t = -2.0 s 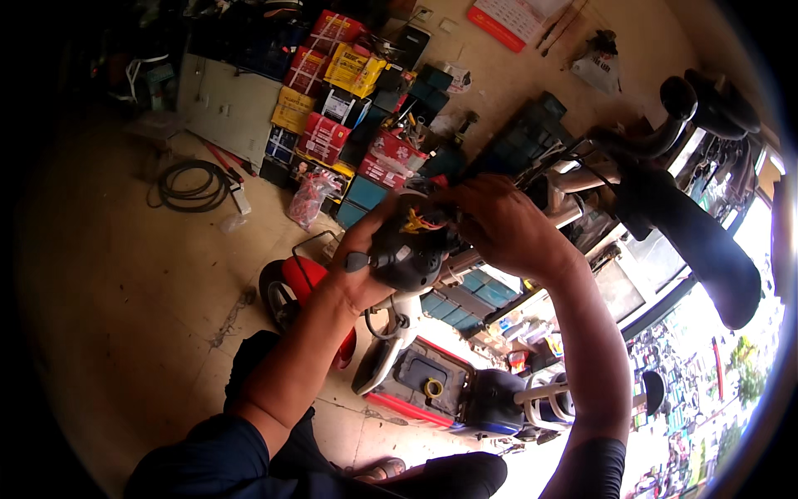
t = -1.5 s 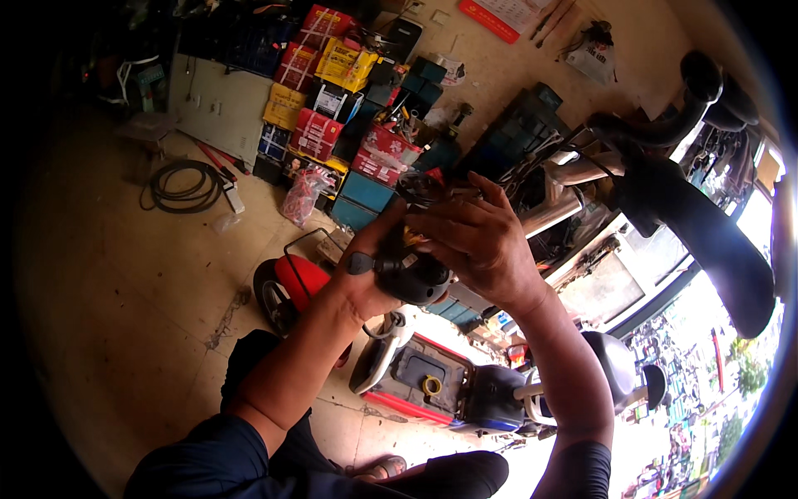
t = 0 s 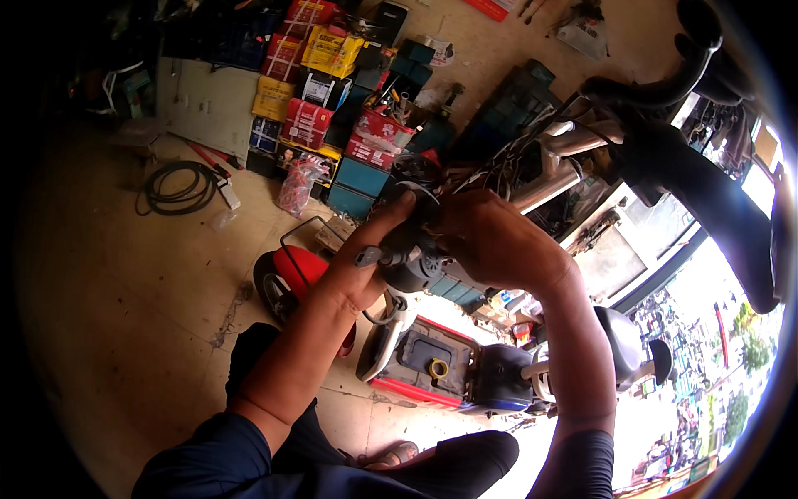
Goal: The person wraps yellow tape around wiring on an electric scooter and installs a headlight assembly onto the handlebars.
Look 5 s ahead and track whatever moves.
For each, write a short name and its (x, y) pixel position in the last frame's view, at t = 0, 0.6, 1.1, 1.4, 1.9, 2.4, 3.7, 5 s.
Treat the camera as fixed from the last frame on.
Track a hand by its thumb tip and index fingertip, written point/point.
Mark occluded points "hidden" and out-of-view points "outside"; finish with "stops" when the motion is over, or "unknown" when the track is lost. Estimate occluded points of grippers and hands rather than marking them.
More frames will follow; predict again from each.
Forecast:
black scooter headlight assembly: (409, 247) (432, 254) (435, 255) (426, 242) (420, 221) (412, 219) (403, 208) (410, 213)
left hand: (399, 196)/(425, 200) (416, 199)/(446, 204) (412, 194)/(451, 203) (393, 186)/(439, 188) (381, 170)/(441, 171) (389, 165)/(432, 164) (373, 158)/(414, 155) (381, 162)/(415, 159)
right hand: (441, 249)/(443, 241) (477, 218)/(465, 196) (511, 208)/(493, 209) (470, 205)/(469, 200) (474, 197)/(487, 159) (465, 202)/(469, 169) (454, 207)/(444, 144) (437, 186)/(429, 173)

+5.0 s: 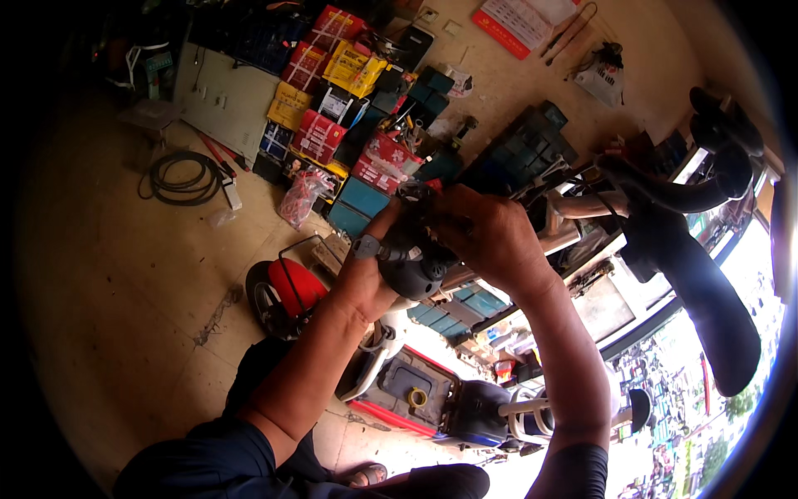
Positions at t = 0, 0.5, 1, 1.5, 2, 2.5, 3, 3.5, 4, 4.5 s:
left hand: (391, 198)/(424, 199) (388, 198)/(424, 200) (389, 200)/(425, 198) (393, 202)/(428, 202) (401, 204)/(436, 205) (405, 206)/(444, 208) (399, 202)/(435, 201) (392, 201)/(432, 204) (400, 204)/(440, 208) (397, 205)/(431, 204)
right hand: (443, 229)/(437, 215) (437, 235)/(435, 218) (442, 240)/(432, 223) (449, 250)/(436, 228) (453, 241)/(447, 226) (456, 243)/(446, 226) (456, 240)/(452, 221) (446, 223)/(442, 207) (448, 243)/(449, 220) (447, 244)/(446, 236)

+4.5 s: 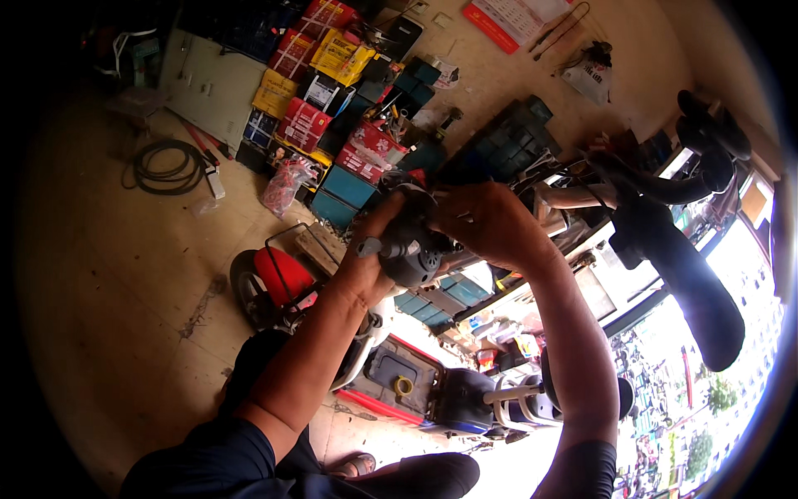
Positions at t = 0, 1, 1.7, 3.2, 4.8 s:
black scooter headlight assembly: (410, 243) (410, 245) (410, 232) (402, 201) (417, 207)
left hand: (388, 194)/(421, 193) (391, 196)/(429, 200) (385, 180)/(427, 187) (400, 157)/(425, 169) (400, 158)/(442, 180)
right hand: (438, 232)/(436, 225) (443, 237)/(437, 224) (444, 219)/(444, 209) (440, 208)/(430, 193) (480, 230)/(479, 211)

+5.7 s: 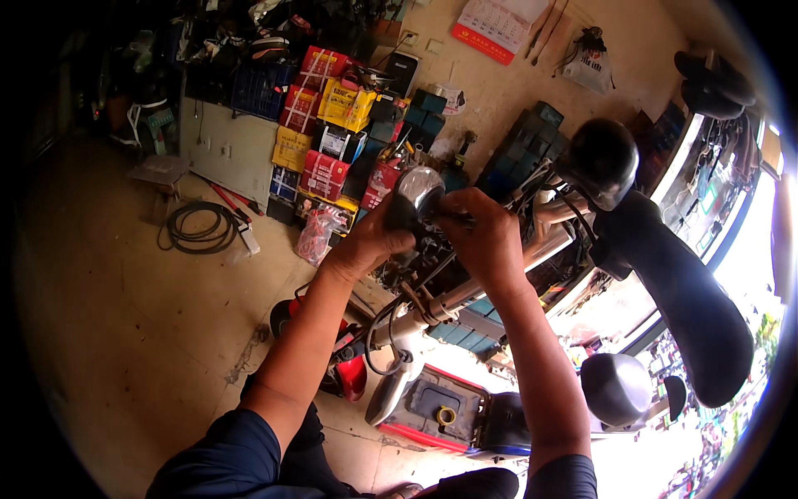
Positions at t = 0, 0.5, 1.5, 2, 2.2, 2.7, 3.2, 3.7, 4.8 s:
black scooter headlight assembly: (415, 206) (407, 202) (408, 215) (408, 219) (401, 188) (397, 202) (410, 211) (407, 217) (413, 215)
left hand: (417, 237)/(424, 187) (419, 249)/(422, 200) (420, 217)/(417, 196) (417, 218)/(409, 192) (421, 207)/(405, 175) (418, 213)/(390, 185) (425, 240)/(409, 204) (409, 240)/(397, 204) (416, 246)/(396, 193)
right hand: (447, 223)/(448, 206) (440, 211)/(443, 199) (456, 233)/(436, 206) (495, 366)/(494, 359) (481, 402)/(482, 400) (442, 308)/(442, 287) (433, 218)/(426, 228) (441, 231)/(459, 235) (441, 237)/(449, 226)

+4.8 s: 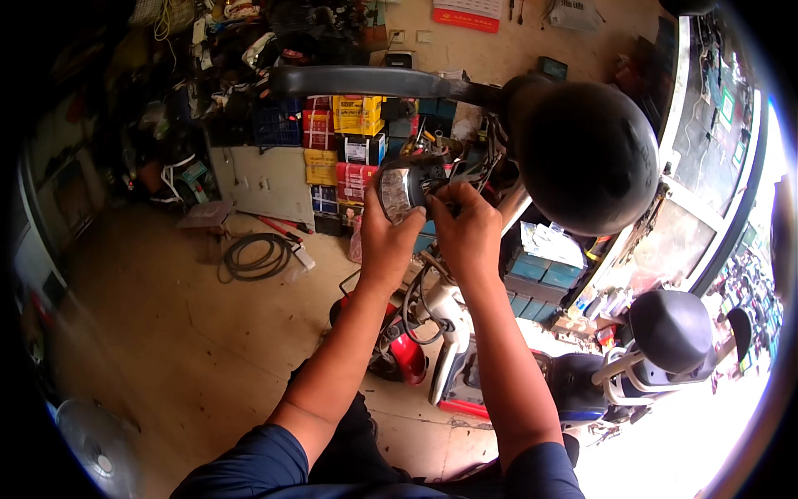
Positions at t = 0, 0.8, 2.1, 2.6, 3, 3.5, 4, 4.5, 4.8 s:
black scooter headlight assembly: (409, 187) (405, 200) hidden hidden hidden (406, 196) (412, 200) (429, 211) (426, 217)
left hand: (418, 213)/(392, 173) (395, 160)/(411, 160) unknown
right hand: (438, 200)/(443, 189) (535, 380)/(538, 376) outside/(577, 498) outside outside outside (588, 428)/(593, 418) (468, 223)/(473, 214) (460, 221)/(466, 214)

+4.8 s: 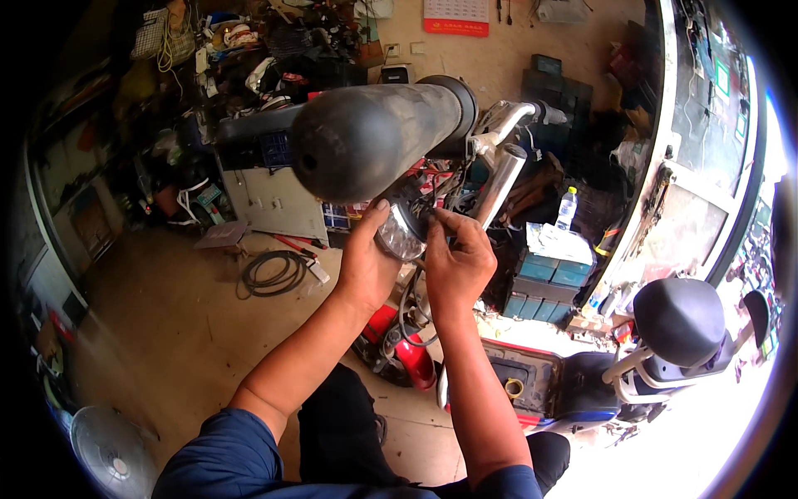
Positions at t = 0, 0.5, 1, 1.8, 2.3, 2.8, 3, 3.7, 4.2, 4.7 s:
left hand: (383, 201)/(409, 187) (386, 206)/(409, 187) (389, 210)/(410, 187) (407, 222)/(406, 191) (409, 222)/(406, 192) (405, 220)/(407, 199) (404, 222)/(407, 197) (403, 216)/(407, 197) (408, 214)/(409, 197) (416, 220)/(411, 195)
right hand: (438, 223)/(442, 216) (437, 220)/(439, 211) (438, 213)/(442, 203) (432, 247)/(426, 221) (433, 243)/(436, 224) (429, 247)/(425, 243) (431, 236)/(421, 228) (433, 240)/(438, 233) (434, 244)/(436, 225) (438, 257)/(436, 232)

